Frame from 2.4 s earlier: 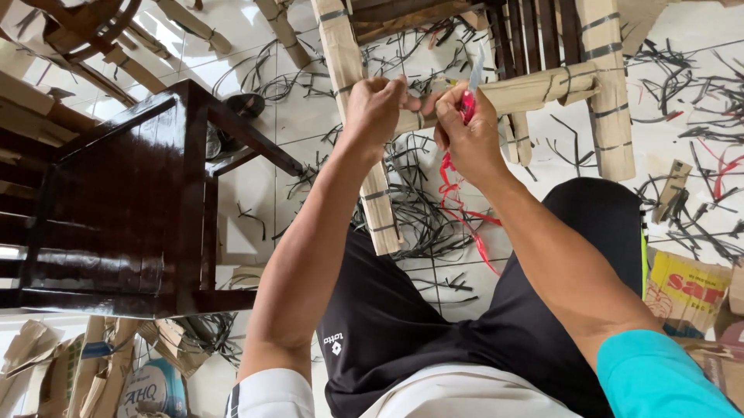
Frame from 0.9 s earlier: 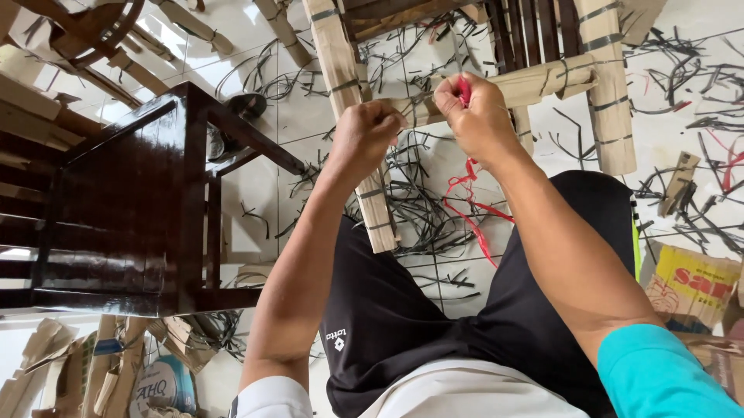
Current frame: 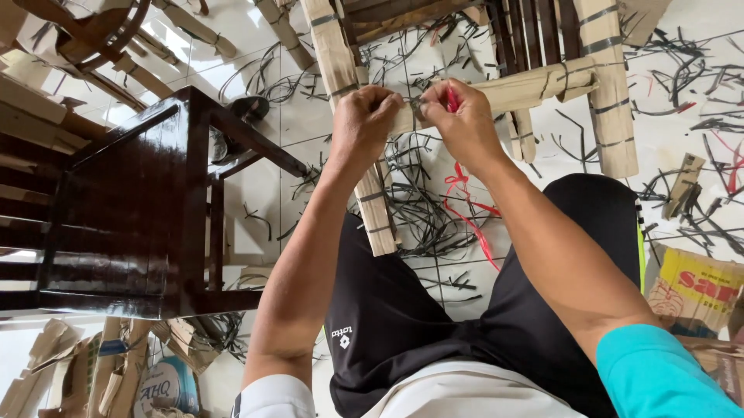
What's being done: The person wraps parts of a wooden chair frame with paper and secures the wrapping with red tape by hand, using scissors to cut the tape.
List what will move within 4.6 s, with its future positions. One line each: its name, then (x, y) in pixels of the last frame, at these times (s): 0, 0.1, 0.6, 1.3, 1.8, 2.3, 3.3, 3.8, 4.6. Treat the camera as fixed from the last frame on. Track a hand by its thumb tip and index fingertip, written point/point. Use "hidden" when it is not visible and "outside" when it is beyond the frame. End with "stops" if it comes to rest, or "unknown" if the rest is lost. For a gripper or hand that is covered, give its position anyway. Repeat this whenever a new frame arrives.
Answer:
pink-handled knife with red ribbon: (451, 98) (451, 97) (452, 100) (460, 105) (480, 99) (478, 93) (452, 94) (448, 107) (466, 91)
black tying strip: (412, 103) (412, 103) (421, 103) (418, 98) (421, 97) (411, 106) (410, 104) (417, 99) (431, 84)
left hand: (398, 100)/(404, 105) (400, 102)/(406, 108) (411, 104)/(415, 105) (397, 87)/(402, 100) (406, 91)/(413, 98) (390, 79)/(402, 88) (389, 79)/(404, 82) (390, 84)/(413, 76) (423, 108)/(427, 104)
right hand: (422, 108)/(419, 102) (423, 108)/(420, 102) (426, 105)/(424, 102) (432, 106)/(431, 116) (450, 98)/(437, 103) (454, 92)/(441, 87) (420, 92)/(430, 104) (425, 107)/(430, 118) (437, 92)/(440, 99)

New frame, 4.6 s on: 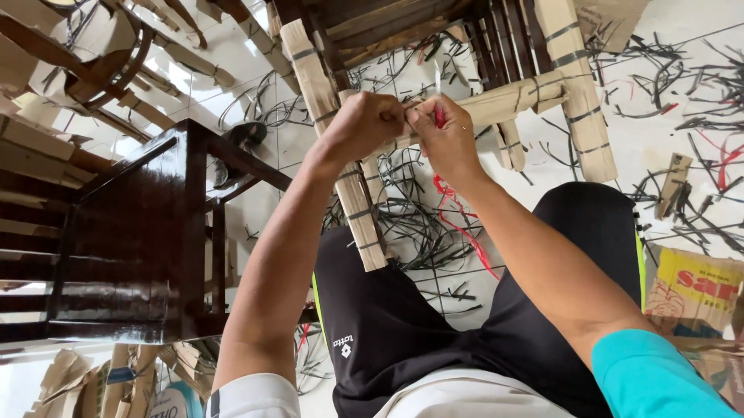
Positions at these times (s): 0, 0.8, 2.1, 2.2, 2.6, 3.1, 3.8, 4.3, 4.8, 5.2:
pink-handled knife with red ribbon: (439, 111) (440, 115) (425, 116) (423, 115) (425, 115) (435, 130) (444, 145) (450, 131) (422, 155) (415, 132)
black tying strip: (407, 107) (405, 111) (394, 119) (392, 120) (397, 120) (392, 126) (400, 137) (395, 148) (392, 149) (396, 156)
left hand: (402, 129)/(405, 125) (396, 116)/(396, 122) (373, 114)/(377, 96) (375, 111)/(378, 101) (389, 131)/(394, 124) (374, 115)/(373, 114) (382, 131)/(388, 109) (393, 150)/(389, 149) (388, 151)/(389, 156) (391, 155)/(391, 162)
right hand: (413, 114)/(416, 120) (414, 115)/(413, 103) (405, 115)/(400, 124) (403, 114)/(398, 125) (400, 114)/(397, 125) (408, 134)/(402, 137) (414, 147)/(417, 153) (447, 121)/(436, 139) (411, 164)/(428, 161) (403, 135)/(412, 139)

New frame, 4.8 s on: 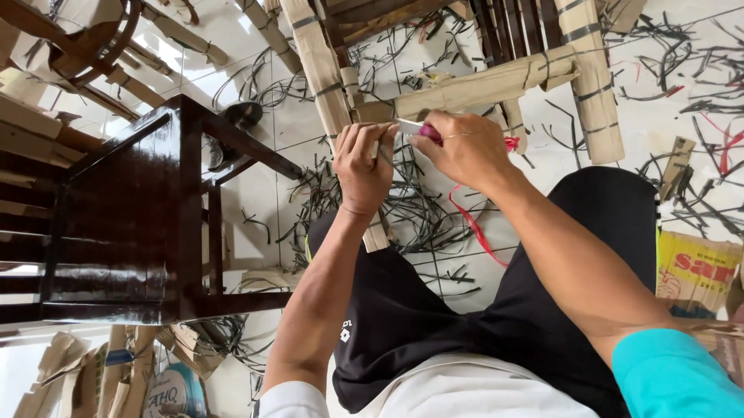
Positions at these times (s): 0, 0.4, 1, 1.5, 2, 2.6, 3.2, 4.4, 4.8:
pink-handled knife with red ribbon: (425, 131) (418, 107) (437, 101) (430, 107) (420, 119) (486, 91) (560, 79) (551, 95) (561, 82)
black tying strip: (395, 123) (398, 131) (383, 123) (389, 112) (395, 110) (427, 117) (500, 65) (523, 86) (521, 77)
left hand: (391, 125)/(392, 130) (393, 130)/(394, 138) (367, 117)/(364, 123) (367, 110)/(365, 114) (377, 108)/(378, 114) (411, 103)/(402, 107) (467, 54)/(471, 62) (491, 69)/(487, 87) (497, 63)/(489, 76)
right hand: (414, 140)/(431, 137) (405, 110)/(415, 115) (427, 109)/(442, 113) (416, 118)/(433, 120) (410, 128)/(423, 129) (451, 84)/(452, 99) (527, 76)/(529, 87) (529, 98)/(530, 112) (533, 82)/(539, 93)

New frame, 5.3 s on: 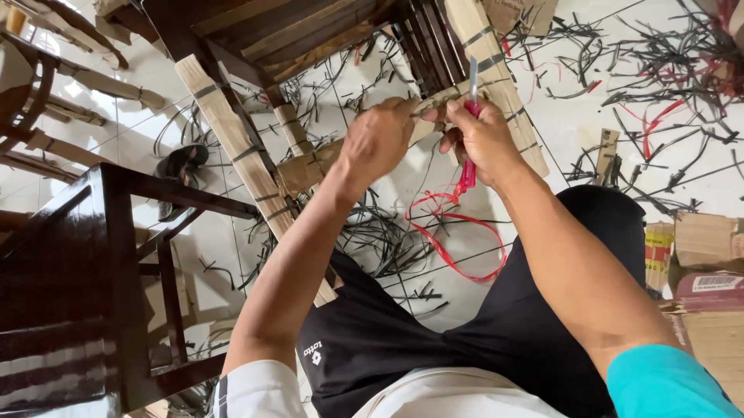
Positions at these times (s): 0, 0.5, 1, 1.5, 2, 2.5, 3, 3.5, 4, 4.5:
pink-handled knife with red ribbon: (472, 109) (472, 106) (469, 109) (468, 110) (467, 107) (455, 117) (455, 116) (458, 119) (454, 126) (455, 137)
black tying strip: (428, 111) (427, 124) (421, 119) (418, 122) (421, 128) (418, 134) (418, 134) (422, 132) (435, 118) (439, 127)
left hand: (409, 123)/(418, 110) (402, 134)/(408, 105) (411, 125)/(411, 93) (396, 104)/(404, 104) (395, 134)/(398, 97) (408, 138)/(401, 89) (412, 133)/(411, 106) (415, 133)/(410, 112) stops
right hand: (448, 103)/(449, 112) (451, 100)/(452, 112) (446, 102)/(447, 114) (444, 105)/(444, 117) (444, 100)/(442, 111) (433, 114)/(435, 127) (430, 117)/(434, 126) (432, 119)/(437, 129) (434, 125)/(438, 139) (442, 137)/(449, 139)

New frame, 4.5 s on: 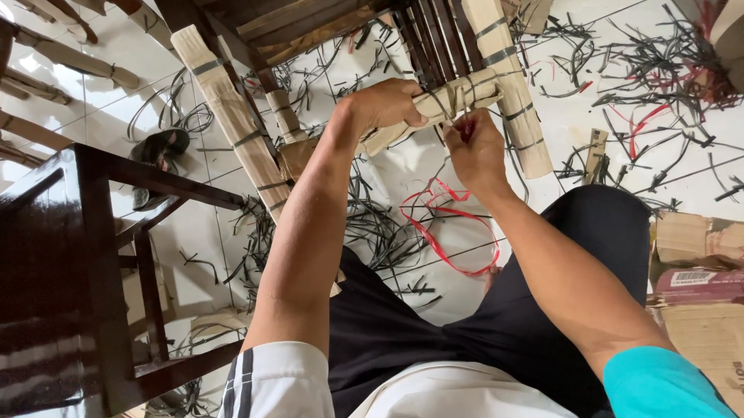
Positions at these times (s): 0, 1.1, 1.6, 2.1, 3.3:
pink-handled knife with red ribbon: (464, 130) (436, 134) (439, 134) (446, 116) (450, 120)
black tying strip: (448, 118) (422, 117) (417, 114) (418, 111) (427, 99)
left hand: (420, 122)/(419, 105) (407, 125)/(433, 88) (406, 123)/(400, 100) (410, 126)/(418, 112) (415, 96)/(413, 103)
right hand: (451, 130)/(458, 132) (418, 131)/(419, 144) (419, 128)/(415, 140) (422, 114)/(420, 127) (429, 114)/(424, 115)

